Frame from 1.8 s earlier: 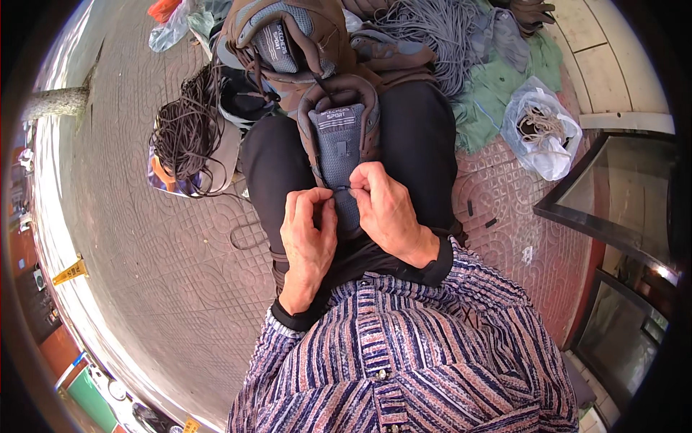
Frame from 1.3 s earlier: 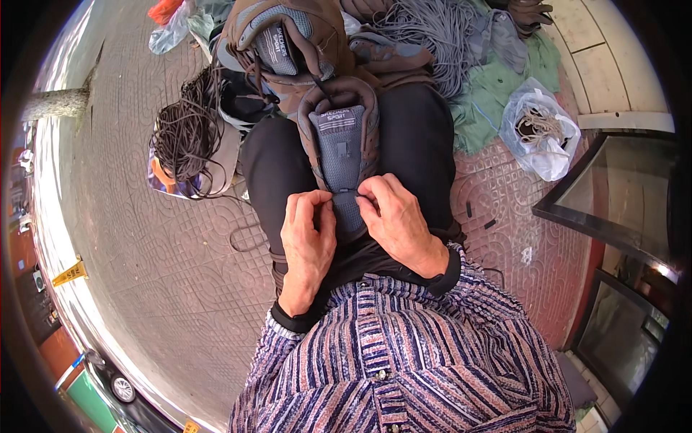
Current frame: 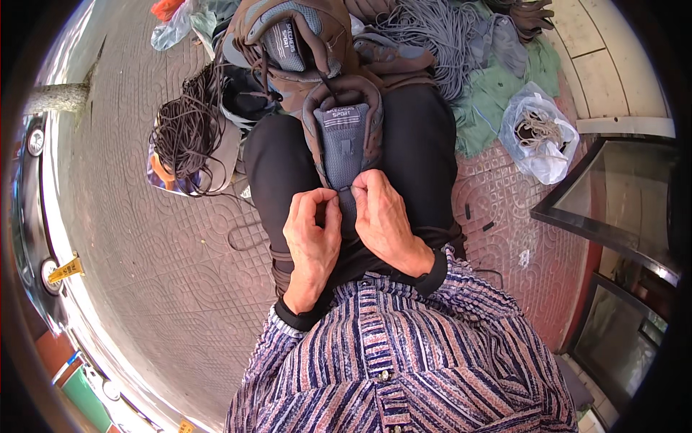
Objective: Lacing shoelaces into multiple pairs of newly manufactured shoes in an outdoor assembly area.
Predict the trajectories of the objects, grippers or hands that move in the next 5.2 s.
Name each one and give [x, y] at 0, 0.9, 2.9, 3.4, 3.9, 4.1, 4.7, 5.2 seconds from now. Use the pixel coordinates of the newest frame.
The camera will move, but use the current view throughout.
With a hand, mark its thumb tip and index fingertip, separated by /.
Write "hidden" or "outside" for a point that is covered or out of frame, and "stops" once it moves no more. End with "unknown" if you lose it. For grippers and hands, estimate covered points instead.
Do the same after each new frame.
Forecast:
dark brown shoelace: [344, 188] [351, 188] [346, 185] [350, 189] [338, 192] [358, 184] stops
left hand: [332, 196]/[328, 192] [345, 193]/[344, 186] [93, 238]/[92, 233] [96, 300]/[99, 301] [108, 218]/[107, 206] [142, 207]/[148, 196] [350, 186]/[352, 179] [356, 191]/[358, 180]
right hand: [358, 188]/[363, 182] [361, 194]/[363, 188] [540, 214]/[529, 207] [601, 222]/[609, 187] [589, 158]/[585, 151] [516, 140]/[510, 130] [378, 188]/[385, 191] [371, 190]/[379, 189]

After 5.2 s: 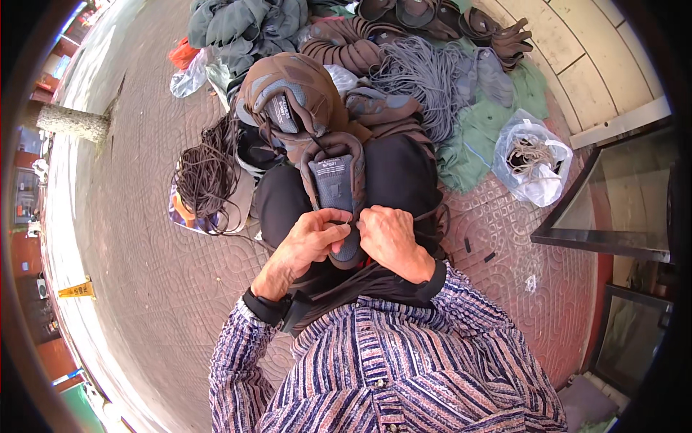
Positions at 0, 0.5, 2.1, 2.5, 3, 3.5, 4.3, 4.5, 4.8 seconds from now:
brown and blue-gray shoe upper: [335, 192] [335, 189] [339, 191] [342, 184] [335, 193] [338, 224] [338, 224] [331, 204] [343, 186]
dark brown shoelace: [353, 224] [355, 218] [335, 227] [338, 222] [347, 223] [346, 241] [349, 246] [305, 218] [320, 221]
left hand: [347, 228]/[351, 220] [345, 221]/[350, 216] [328, 226]/[325, 226] [331, 233]/[329, 235] [321, 231]/[323, 199] [308, 162]/[320, 158] [331, 178]/[335, 158] [351, 253]/[359, 231] [355, 260]/[359, 238]
right hand: [363, 228]/[370, 226] [370, 229]/[368, 208] [340, 223]/[336, 217] [340, 219]/[343, 219] [369, 110]/[369, 115] [343, 129]/[337, 138] [324, 153]/[329, 149] [302, 98]/[312, 108] [267, 5]/[282, 23]

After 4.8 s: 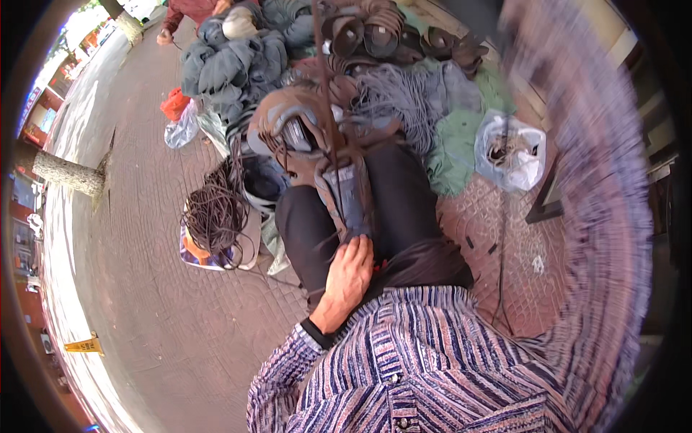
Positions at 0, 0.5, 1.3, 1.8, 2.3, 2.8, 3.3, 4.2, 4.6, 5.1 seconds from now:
dark brown shoelace: [341, 211] [350, 221] [360, 204] [364, 219] [373, 212] [355, 228] [393, 182] [364, 220] [363, 221] [350, 224]
left hand: [369, 265]/[370, 242] [361, 262]/[367, 247] [359, 234]/[360, 230] [350, 235]/[348, 227] [360, 235]/[359, 232] [372, 263]/[377, 244] [389, 258]/[388, 220] [352, 221]/[356, 218] [352, 216]/[355, 210] [308, 194]/[312, 185]
right hand: [283, 41]/[292, 57] [311, 24]/[314, 42] [412, 0]/[404, 18] [480, 26]/[465, 39] [546, 57]/[527, 63] [571, 60]/[551, 61] [609, 88]/[593, 84] [375, 216]/[379, 215] [376, 225]/[376, 219] [371, 223]/[376, 222]

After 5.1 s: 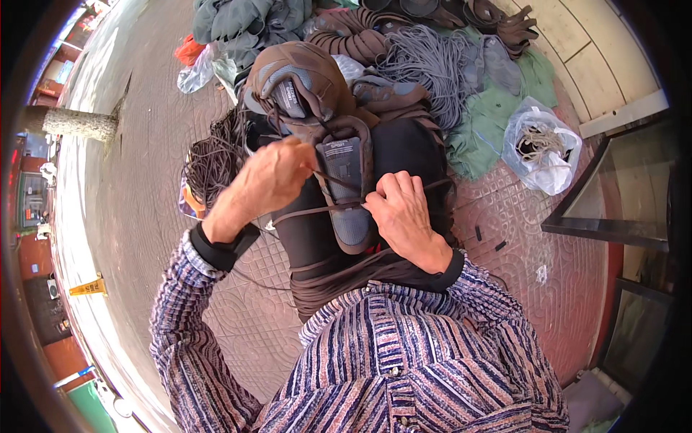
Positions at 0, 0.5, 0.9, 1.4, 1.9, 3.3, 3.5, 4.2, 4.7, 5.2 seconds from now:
dark brown shoelace: [346, 206] [335, 209] [357, 206] [344, 207] [338, 209] [349, 202] [354, 200] [367, 185] [349, 203] [350, 197]
left hand: [302, 167]/[308, 157] [304, 196]/[311, 200] [106, 228]/[106, 229] [239, 171]/[253, 162] [322, 201]/[320, 197] [318, 206]/[328, 198] [323, 192]/[333, 175] [360, 191]/[362, 176] [323, 160]/[321, 162] [305, 173]/[311, 175]
right hand: [371, 206]/[376, 206] [360, 207]/[362, 198] [382, 211]/[374, 198] [298, 244]/[300, 240] [347, 201]/[344, 189] [548, 127]/[542, 119] [558, 149]/[555, 146] [380, 184]/[379, 179] [371, 183]/[370, 178] [388, 191]/[388, 183]

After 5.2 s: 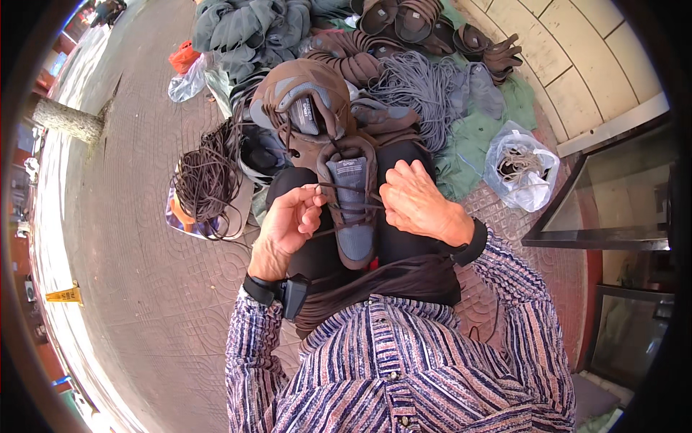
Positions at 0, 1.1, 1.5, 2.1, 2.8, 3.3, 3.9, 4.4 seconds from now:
brown and blue-gray shoe upper: [351, 196] [385, 193] [353, 195] [349, 197] [340, 197] [352, 197] stops
dark brown shoelace: [354, 213] [374, 213] [357, 206] [351, 211] [336, 206] [353, 209] [352, 213] [302, 211]
left hand: [310, 188]/[317, 190] [226, 104]/[255, 88] [341, 171]/[347, 160] [345, 173]/[353, 164] [342, 174]/[344, 165] [299, 199]/[301, 200] [332, 204]/[330, 198] [205, 242]/[208, 238]
right hand: [389, 208]/[390, 201] [288, 107]/[252, 76] [535, 111]/[531, 102] [360, 198]/[362, 195] [341, 212]/[337, 204] [375, 225]/[372, 219] [362, 196]/[362, 191] [317, 209]/[327, 212]

